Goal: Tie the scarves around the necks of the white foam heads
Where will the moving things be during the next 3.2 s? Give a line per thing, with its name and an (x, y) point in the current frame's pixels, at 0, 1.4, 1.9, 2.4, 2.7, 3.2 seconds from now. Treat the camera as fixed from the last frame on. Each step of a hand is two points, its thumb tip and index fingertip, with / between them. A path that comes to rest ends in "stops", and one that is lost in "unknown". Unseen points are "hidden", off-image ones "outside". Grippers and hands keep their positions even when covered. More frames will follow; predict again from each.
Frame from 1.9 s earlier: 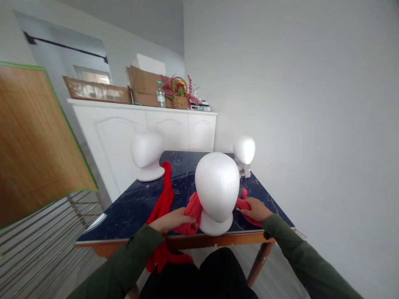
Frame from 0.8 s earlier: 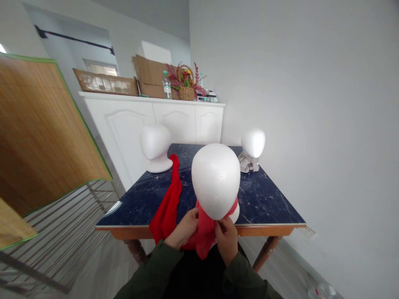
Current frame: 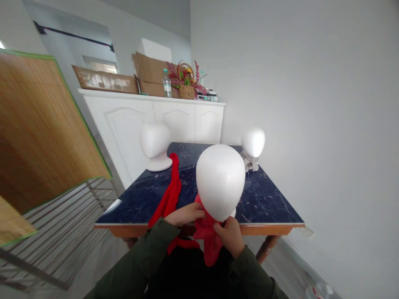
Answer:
white foam head: (220, 183) (218, 180) (265, 158) stops
coral pink scarf: (208, 230) (203, 222) (246, 187) (251, 178) stops
left hand: (206, 219)/(210, 217) (201, 229)/(190, 202) unknown
right hand: (215, 223)/(213, 225) (215, 222)/(231, 204) (256, 188)/(265, 177) (259, 177)/(266, 169) (265, 177)/(269, 173) (266, 202)/(266, 202)

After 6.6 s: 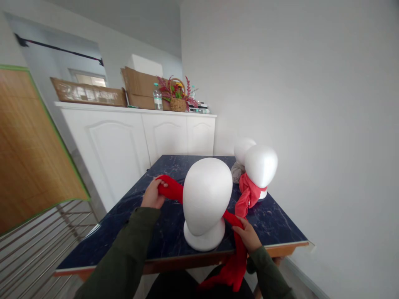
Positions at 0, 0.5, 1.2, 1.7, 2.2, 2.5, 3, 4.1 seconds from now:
white foam head: (206, 200) (206, 200) (206, 200) (206, 200) (206, 200) (206, 200) (206, 200) (296, 196)
bright red scarf: (234, 224) (219, 250) (207, 245) (205, 245) (212, 256) (217, 254) (231, 252) (280, 227)
left hand: (165, 179)/(168, 178) (198, 258)/(198, 253) (205, 251)/(204, 243) (192, 232)/(198, 228) (206, 249)/(218, 245) (209, 246)/(217, 239) (210, 248)/(211, 237) (285, 241)/(269, 204)
right hand: (232, 226)/(231, 217) (226, 241)/(229, 245) (216, 244)/(221, 255) (222, 237)/(226, 240) (230, 232)/(234, 239) (217, 269)/(217, 243) unknown

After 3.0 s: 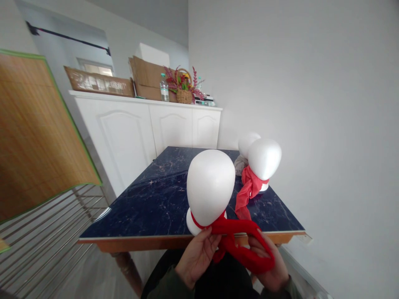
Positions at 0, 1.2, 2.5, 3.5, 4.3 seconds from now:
white foam head: (210, 189) (296, 187) (287, 190) (287, 190) (286, 185)
bright red scarf: (231, 233) (279, 215) (286, 230) (286, 230) (282, 222)
left hand: (212, 228)/(213, 220) (282, 227)/(269, 194) (203, 221)/(206, 210) (204, 220)/(206, 209) (272, 223)/(266, 197)

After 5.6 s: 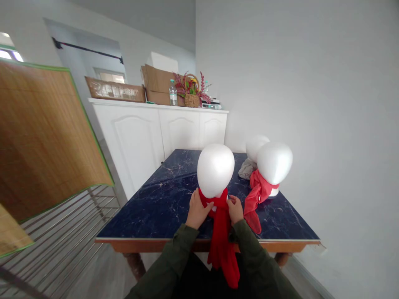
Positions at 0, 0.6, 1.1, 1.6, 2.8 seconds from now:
bright red scarf: (220, 226) (213, 227) (195, 202) (237, 186) (180, 184)
left hand: (211, 204)/(202, 190) (213, 210)/(214, 214) (167, 199)/(167, 201) (165, 152)/(164, 152) (186, 160)/(185, 159)
right hand: (227, 201)/(226, 195) (221, 209)/(221, 216) (234, 191)/(230, 193) (239, 159)/(240, 161) (177, 209)/(175, 200)

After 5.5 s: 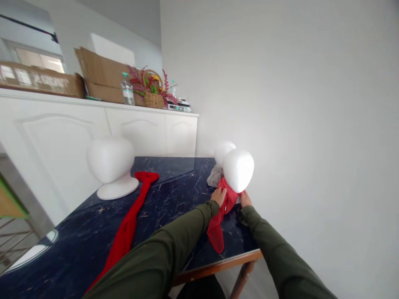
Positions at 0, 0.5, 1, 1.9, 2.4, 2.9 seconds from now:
white foam head: (238, 172) (231, 170) (178, 199) (191, 198) stops
coral pink scarf: (224, 203) (219, 208) (187, 248) (189, 244) (178, 234) (167, 203)
right hand: (242, 186)/(244, 184) (234, 193)/(230, 191) (197, 224)/(200, 216) (199, 226)/(203, 218) (203, 224)/(204, 225) (218, 203)/(218, 205)

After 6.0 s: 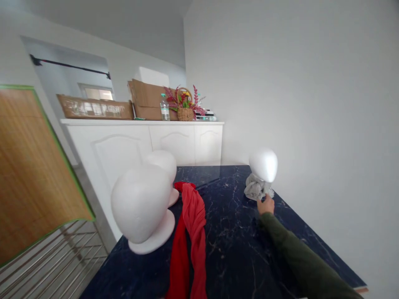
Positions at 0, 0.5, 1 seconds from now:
white foam head: hidden (263, 167) (275, 178)
gray scarf: hidden (253, 189) (259, 210)

